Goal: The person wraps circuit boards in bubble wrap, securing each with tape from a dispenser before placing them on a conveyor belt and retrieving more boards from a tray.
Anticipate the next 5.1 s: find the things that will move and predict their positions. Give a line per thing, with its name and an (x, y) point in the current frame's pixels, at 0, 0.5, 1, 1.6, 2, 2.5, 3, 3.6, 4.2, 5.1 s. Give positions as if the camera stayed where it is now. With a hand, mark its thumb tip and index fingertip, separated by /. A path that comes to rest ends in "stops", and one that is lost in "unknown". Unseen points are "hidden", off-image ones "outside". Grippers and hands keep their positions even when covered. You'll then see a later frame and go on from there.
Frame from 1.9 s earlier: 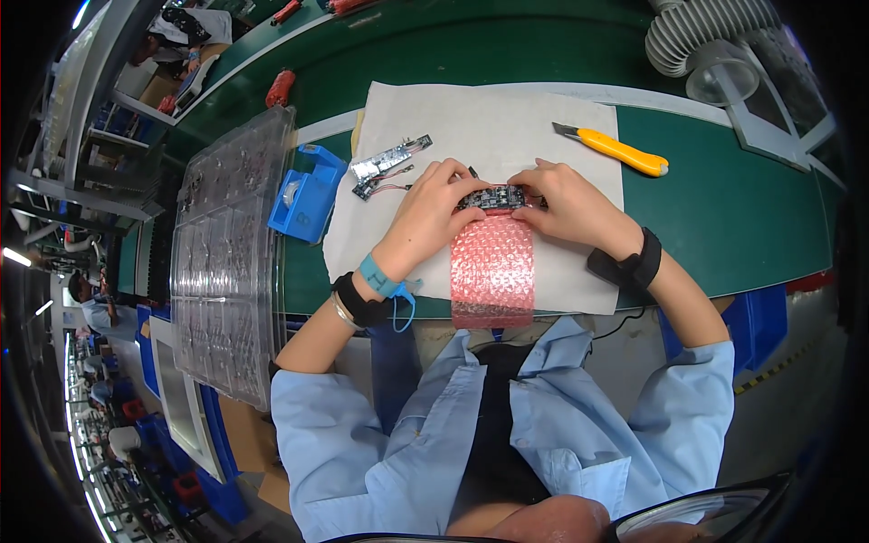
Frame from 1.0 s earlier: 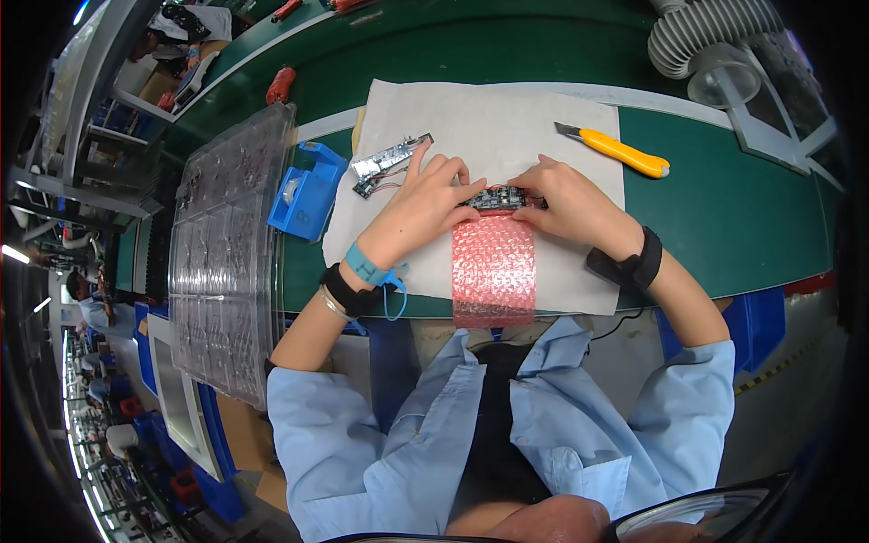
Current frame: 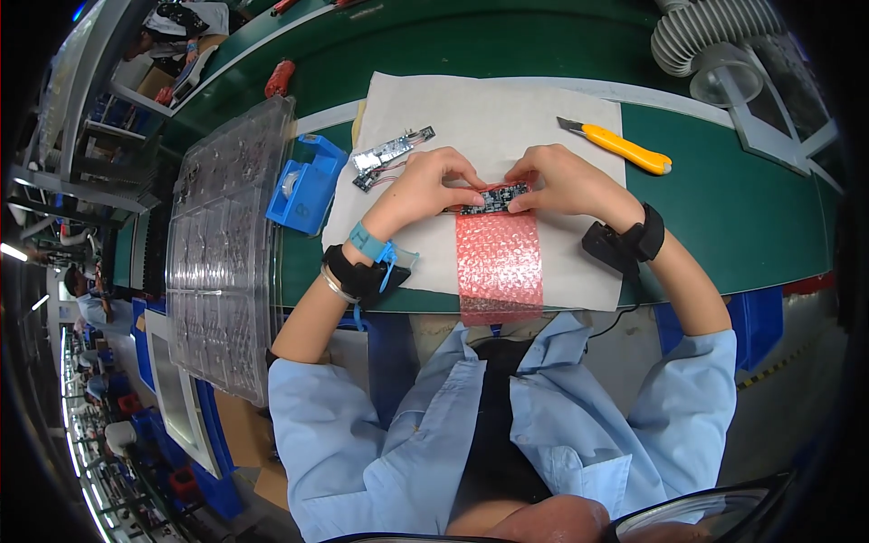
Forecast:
black circuit board: (390, 151) (390, 151) (390, 151) (390, 151) (390, 151) (390, 151) (384, 138) (506, 191) (494, 208) (493, 214)
pink bubble wrap strip: (500, 266) (501, 260) (497, 267) (497, 268) (497, 265) (513, 264) (521, 261) (524, 262) (521, 266) (516, 271)
left hand: (475, 199)/(481, 184) (478, 204)/(477, 184) (483, 229)/(478, 203) (482, 231)/(480, 203) (461, 220)/(467, 190) (500, 265)/(493, 213) (529, 267)/(510, 208) (521, 263)/(512, 213) (519, 265)/(511, 221) (511, 267)/(505, 230)
right hand: (515, 207)/(516, 181) (513, 202)/(523, 180) (512, 223)/(525, 201) (517, 226)/(517, 196) (521, 226)/(519, 202) (487, 183)/(480, 167) (399, 140)/(394, 128) (525, 197)/(514, 182) (510, 208)/(502, 195) (508, 214)/(505, 201)

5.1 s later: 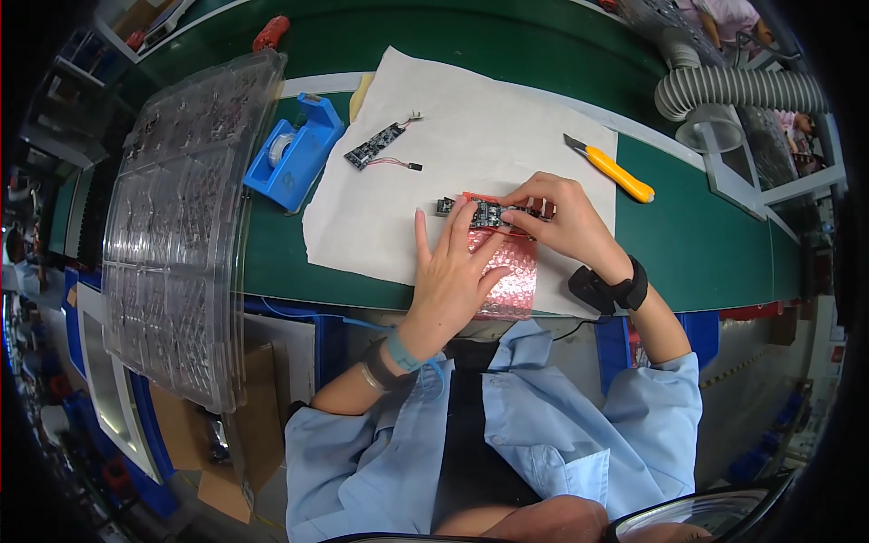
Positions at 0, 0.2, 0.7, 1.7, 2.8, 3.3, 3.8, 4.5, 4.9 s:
black circuit board: (375, 145) (375, 145) (375, 145) (375, 145) (375, 145) (411, 100) (520, 191) (505, 200) (506, 207)
pink bubble wrap strip: (509, 274) (500, 271) stops
left hand: (504, 270)/(503, 233) (481, 269)/(488, 239) (485, 222)/(484, 196) (473, 211)/(487, 186) (480, 216)/(481, 192) (486, 215)/(485, 191) (485, 217)/(473, 175) (472, 185)/(474, 164) (486, 212)/(479, 189)
right hand: (511, 217)/(508, 205) (512, 216)/(509, 203) (519, 217)/(512, 198) (511, 211)/(508, 186) (395, 143)/(376, 128) (423, 116)/(418, 95) (532, 202)/(524, 179) (513, 213)/(505, 191) (518, 210)/(509, 188)

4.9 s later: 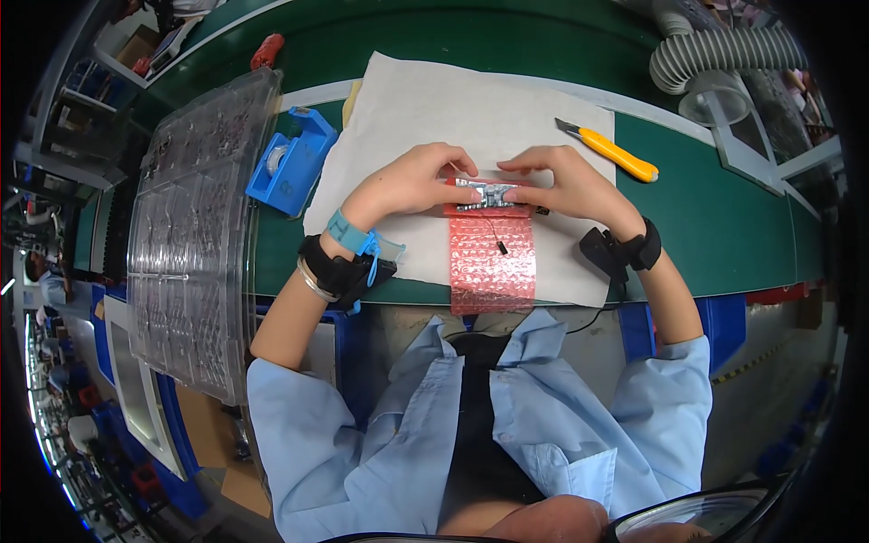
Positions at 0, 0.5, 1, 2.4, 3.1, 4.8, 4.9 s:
black circuit board: (492, 195) (486, 212) hidden hidden hidden hidden hidden
pink bubble wrap strip: (492, 259) (493, 262) (491, 260) (480, 271) (506, 239) (492, 241) (493, 241)
bubble-wrapped circuit board bundle: hidden (494, 194) (495, 192) (500, 214) (500, 151) stops
yellow utility knife: (612, 152) (612, 152) (612, 152) (612, 152) (608, 144) (608, 176) (608, 178)
left hand: (477, 202)/(471, 181) (474, 225)/(482, 180) (468, 215)/(480, 176) (467, 237)/(474, 198) (477, 189)/(502, 157) (474, 217)/(491, 156) (476, 215)/(491, 155)
right hand: (511, 199)/(501, 177) (509, 218)/(507, 184) (519, 212)/(511, 180) (512, 299)/(509, 278) (576, 180)/(572, 155) (604, 190)/(607, 171) (604, 191)/(606, 171)

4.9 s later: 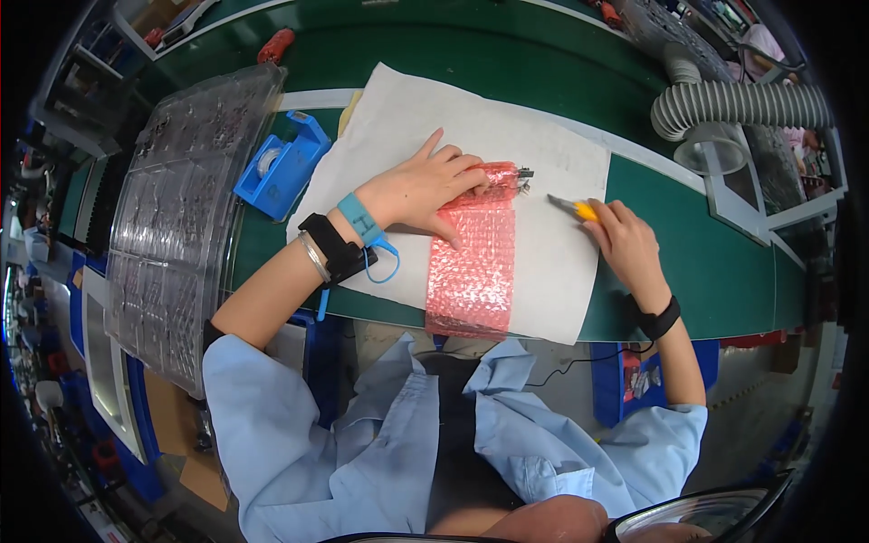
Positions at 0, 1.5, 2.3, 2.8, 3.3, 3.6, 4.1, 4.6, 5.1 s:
bubble-wrapped circuit board bundle: (489, 181) (396, 73) (477, 206) (483, 204) (484, 204) (486, 206) (481, 212) (474, 203) (440, 190)
piece of clear tape: hidden hidden hidden (305, 129) (318, 122) (332, 116) (328, 122) (368, 77) (465, 183)
left hand: (457, 240)/(480, 183) (413, 108)/(415, 64) (497, 208)/(484, 182) (502, 219)/(486, 191) (501, 221)/(490, 196) (501, 225)/(489, 197) (498, 227)/(492, 191) (496, 221)/(492, 190) (454, 178)/(461, 170)
right hand: (587, 230)/(592, 210) (480, 280)/(463, 236) (310, 122)/(305, 123) (305, 124)/(318, 117) (322, 90)/(331, 96) (334, 120)/(340, 124) (330, 124)/(335, 129) (367, 71)/(385, 73) (472, 178)/(475, 178)

